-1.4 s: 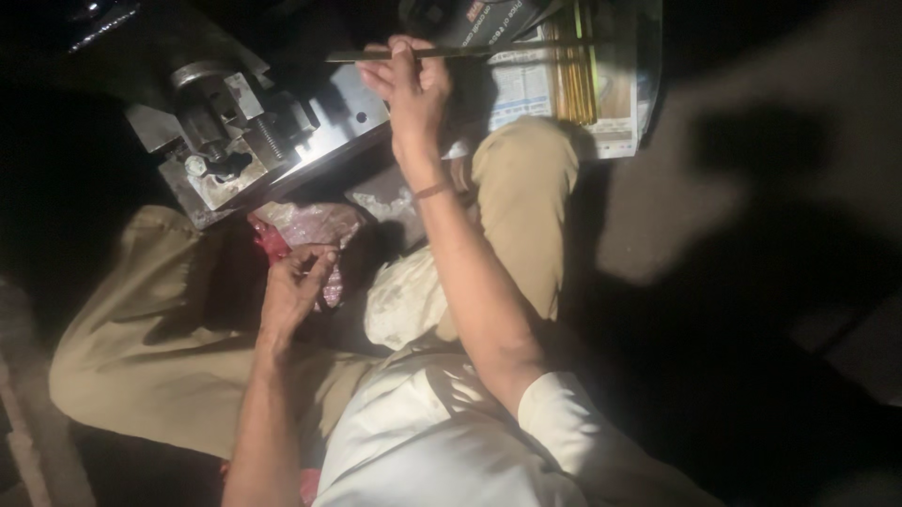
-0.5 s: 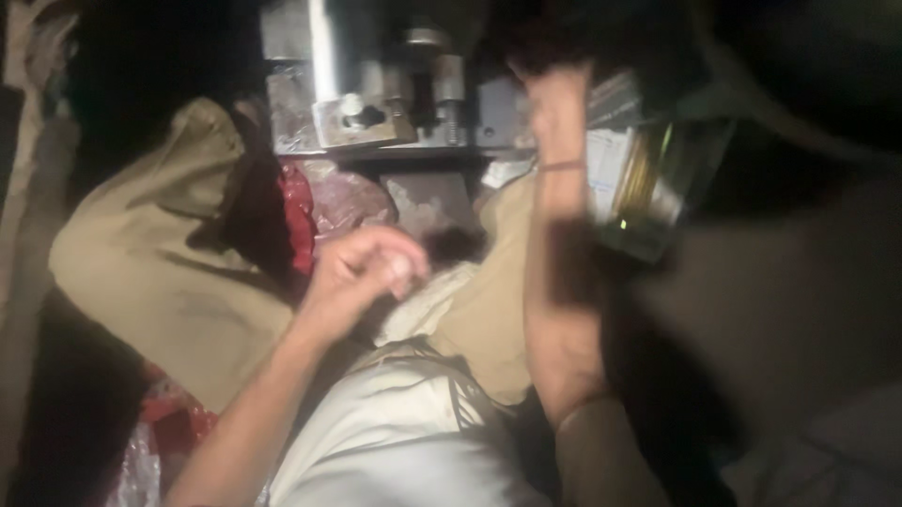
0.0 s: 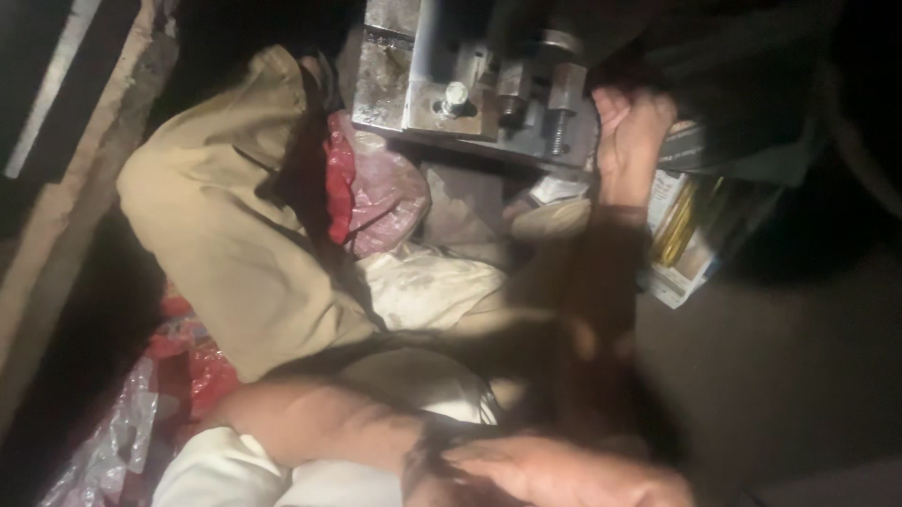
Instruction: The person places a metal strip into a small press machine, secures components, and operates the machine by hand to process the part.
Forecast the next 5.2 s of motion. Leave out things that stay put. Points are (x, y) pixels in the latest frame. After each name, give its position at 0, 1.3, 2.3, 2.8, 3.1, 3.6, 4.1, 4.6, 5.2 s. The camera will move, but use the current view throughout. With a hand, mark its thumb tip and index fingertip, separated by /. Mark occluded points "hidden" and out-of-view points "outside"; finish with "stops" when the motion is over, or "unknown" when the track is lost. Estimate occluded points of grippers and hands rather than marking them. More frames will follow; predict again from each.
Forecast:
left hand: outside (532, 432)/(562, 444) (400, 360)/(458, 372) (355, 14)/(361, 6) (423, 21)/outside (444, 10)/outside (444, 15)/outside (448, 23)/outside (445, 27)/outside

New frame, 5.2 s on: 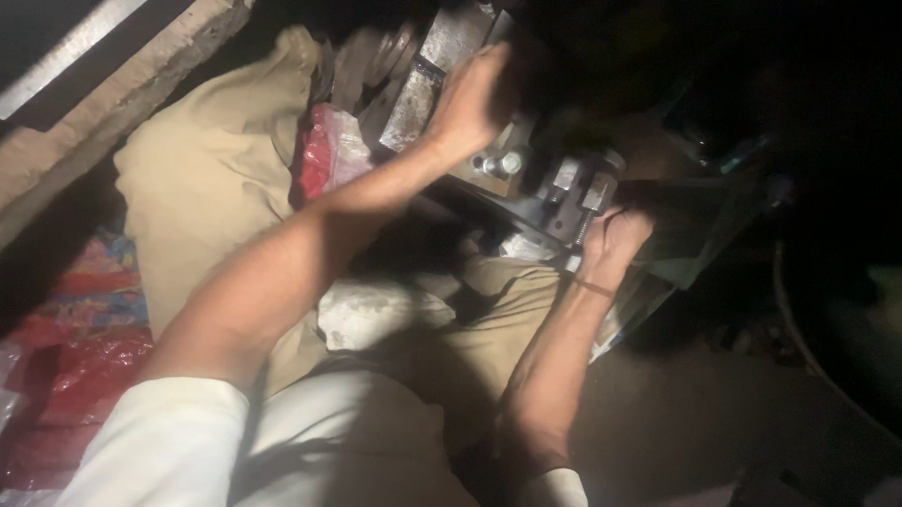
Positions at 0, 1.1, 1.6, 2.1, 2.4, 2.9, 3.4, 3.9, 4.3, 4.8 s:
left hand: (502, 94)/(508, 63) (515, 87)/(520, 77) (531, 112)/(513, 98) (535, 111)/(517, 88) (534, 113)/(516, 112) (531, 109)/(523, 105) (528, 112)/(521, 112) (526, 113)/(522, 100) (527, 108)/(521, 99) (533, 105)/(516, 118)
right hand: (627, 205)/(630, 204) (633, 199)/(631, 198) (641, 202)/(639, 192) (636, 205)/(633, 205) (651, 209)/(646, 187) (636, 201)/(634, 202) (635, 204)/(633, 198) (641, 214)/(640, 204) (634, 211)/(632, 208) (643, 208)/(641, 189)

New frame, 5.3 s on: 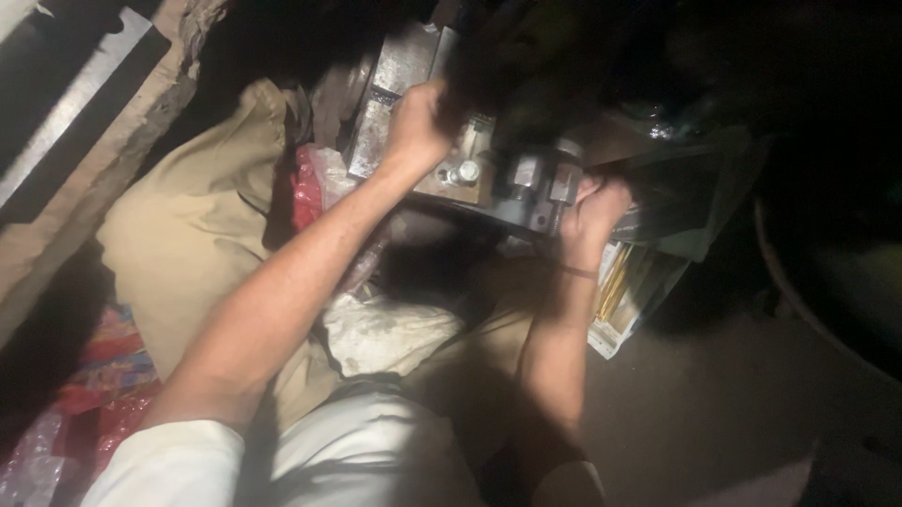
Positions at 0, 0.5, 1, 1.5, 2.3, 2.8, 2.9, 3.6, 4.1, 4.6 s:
left hand: (461, 107)/(464, 101) (456, 102)/(452, 118) (470, 105)/(465, 119) (466, 100)/(469, 118) (453, 113)/(454, 115) (461, 98)/(467, 111) (459, 100)/(467, 111) (448, 112)/(460, 104) (442, 107)/(463, 98) (461, 100)/(466, 122)
right hand: (606, 180)/(605, 186) (612, 173)/(606, 169) (608, 177)/(605, 173) (606, 179)/(603, 181) (609, 177)/(608, 180) (609, 177)/(604, 175) (607, 174)/(602, 172) (613, 173)/(605, 157) (612, 181)/(606, 180) (610, 170)/(599, 165)

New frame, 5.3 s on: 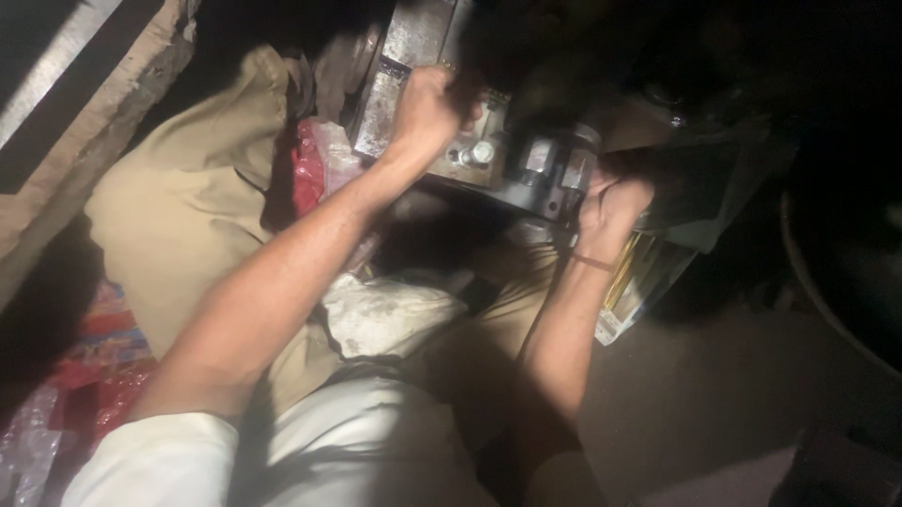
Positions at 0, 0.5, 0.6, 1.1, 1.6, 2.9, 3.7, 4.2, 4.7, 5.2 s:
long thin brass strip: (496, 94) (499, 96) (498, 94) (497, 94) (497, 91) (495, 95) (455, 71) (442, 64) (442, 61) (435, 58)
right hand: (631, 172)/(621, 156) (628, 174)/(626, 172) (625, 173)/(622, 172) (624, 166)/(616, 162) (637, 174)/(619, 155) (627, 173)/(623, 174) stops

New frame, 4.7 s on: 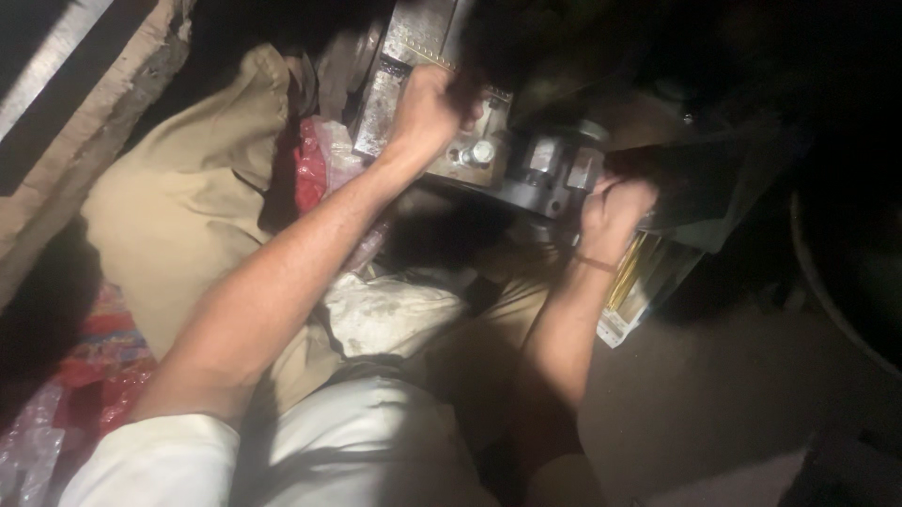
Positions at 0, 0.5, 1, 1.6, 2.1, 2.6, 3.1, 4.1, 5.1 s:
right hand: (634, 172)/(623, 168) (630, 165)/(621, 167) (629, 166)/(620, 165) (628, 178)/(624, 169) (635, 167)/(624, 168) (633, 168)/(622, 149) (632, 174)/(621, 168) stops

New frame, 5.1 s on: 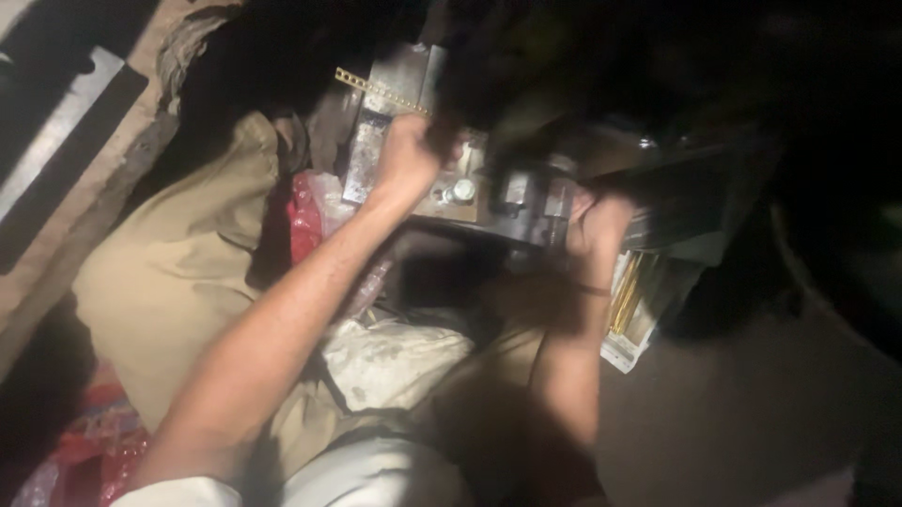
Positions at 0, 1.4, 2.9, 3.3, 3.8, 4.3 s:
left hand: (455, 114)/(458, 147) (460, 114)/(463, 152) (466, 111)/(465, 155) (466, 113)/(465, 155) (469, 126)/(476, 143) (469, 115)/(470, 150)

